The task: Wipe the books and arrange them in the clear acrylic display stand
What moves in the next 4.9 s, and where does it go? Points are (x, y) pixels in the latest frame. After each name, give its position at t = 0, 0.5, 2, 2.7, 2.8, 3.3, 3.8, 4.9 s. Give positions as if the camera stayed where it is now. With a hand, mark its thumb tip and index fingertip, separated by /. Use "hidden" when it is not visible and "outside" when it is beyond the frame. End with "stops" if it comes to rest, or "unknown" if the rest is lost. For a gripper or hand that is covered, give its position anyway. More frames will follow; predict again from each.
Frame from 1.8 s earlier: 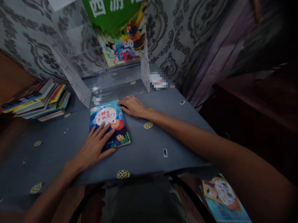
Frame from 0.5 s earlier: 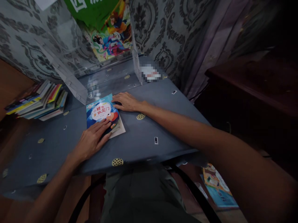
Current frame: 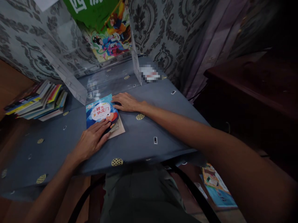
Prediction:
left hand: (109, 134)/(112, 124) (108, 133)/(112, 124) (112, 138)/(112, 124) (110, 137)/(111, 124) (109, 136)/(111, 125) (97, 123)/(93, 115) (87, 113)/(84, 108) (82, 107)/(82, 102)
right hand: (113, 106)/(111, 104) (122, 124)/(111, 120) (118, 131)/(120, 131) (119, 131)/(121, 132) (119, 131)/(121, 132) (114, 125)/(109, 114) (107, 108)/(108, 99) (106, 112)/(110, 113)

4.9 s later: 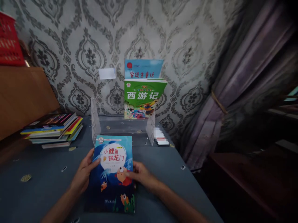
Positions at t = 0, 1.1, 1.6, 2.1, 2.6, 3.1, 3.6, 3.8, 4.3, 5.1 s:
blue picture book with orange carp cover: (112, 170) (135, 183) (142, 114) (140, 92) (138, 93) (140, 95) (138, 99) stops
left hand: (102, 156)/(98, 146) (119, 191)/(124, 195) (135, 114)/(137, 110) (135, 94)/(132, 87) (134, 94)/(132, 85) (135, 93)/(134, 85) (129, 98)/(126, 92) (128, 97)/(123, 91) (129, 97)/(124, 94) (128, 97)/(125, 95)
right hand: (124, 173)/(122, 169) (150, 164)/(145, 152) (158, 116)/(152, 106) (150, 99)/(147, 99) (150, 101)/(150, 101) (152, 103)/(153, 104) (150, 108)/(152, 106) (152, 109)/(152, 107) (154, 103)/(152, 99) (154, 104)/(151, 100)

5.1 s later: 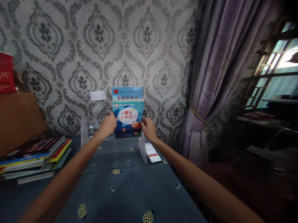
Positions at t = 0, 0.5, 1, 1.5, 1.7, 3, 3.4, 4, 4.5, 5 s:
right hand: (141, 122)/(138, 118) (142, 125)/(141, 121) (143, 126)/(142, 122) (146, 131)/(145, 128) (146, 133)/(145, 130) (77, 211)/(67, 208) (75, 208)/(68, 210) unknown

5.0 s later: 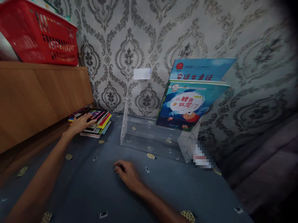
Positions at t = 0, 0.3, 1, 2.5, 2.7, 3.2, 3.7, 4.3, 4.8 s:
magenta and black book with purple burst cover: (88, 115) (88, 116) (87, 121) (94, 140) (97, 142) (100, 142) (115, 148) (152, 186) (161, 190)
left hand: (93, 120)/(93, 115) (91, 125)/(93, 117) (88, 132)/(93, 123) (80, 142)/(80, 137) (81, 142)/(81, 140) (85, 146)/(85, 142) (102, 156)/(103, 146) (128, 197)/(142, 187) (148, 188)/(153, 185)
right hand: (117, 168)/(112, 167) (117, 168)/(111, 166) (101, 134)/(102, 136) (106, 152)/(105, 153) (113, 157)/(111, 153) (142, 180)/(137, 175) (149, 182)/(143, 177) (182, 163)/(167, 167) (168, 177)/(167, 165)

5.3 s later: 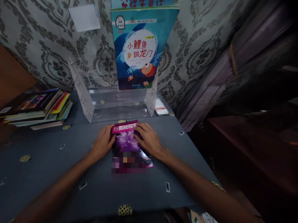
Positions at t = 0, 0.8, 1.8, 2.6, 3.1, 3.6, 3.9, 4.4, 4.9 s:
magenta and black book with purple burst cover: (130, 145) (130, 146) (130, 146) (130, 146) (130, 146) (129, 147) (130, 146) (129, 144) (122, 147)
left hand: (115, 134)/(116, 126) (115, 136)/(115, 125) (117, 138)/(115, 125) (116, 138)/(121, 131) (116, 138)/(121, 132) (126, 155)/(128, 145) (135, 177)/(137, 156) (133, 173)/(136, 156) (108, 164)/(122, 159)
right hand: (134, 134)/(131, 130) (134, 133)/(132, 125) (138, 131)/(134, 126) (141, 130)/(137, 129) (141, 129)/(136, 129) (141, 129)/(137, 127) (140, 127)/(136, 126) (138, 128)/(134, 122) (141, 127)/(138, 124)

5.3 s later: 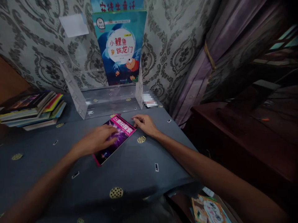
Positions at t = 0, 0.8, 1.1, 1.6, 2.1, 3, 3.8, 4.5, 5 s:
magenta and black book with purple burst cover: (111, 139) (110, 137) (110, 137) (111, 139) (114, 136) (116, 129) (117, 128) (116, 130) (116, 130)
left hand: (116, 138)/(118, 135) (131, 128)/(128, 130) (132, 131)/(129, 130) (115, 130)/(116, 126) (108, 136)/(108, 129) (129, 147)/(128, 138) (126, 142)/(127, 137) (127, 145)/(127, 138) (115, 134)/(118, 128)
right hand: (133, 120)/(130, 120) (136, 116)/(132, 116) (136, 118)/(131, 119) (132, 130)/(134, 133) (127, 121)/(125, 123) (126, 117)/(122, 117) (135, 130)/(128, 129) (136, 147)/(131, 149) (125, 131)/(120, 127)

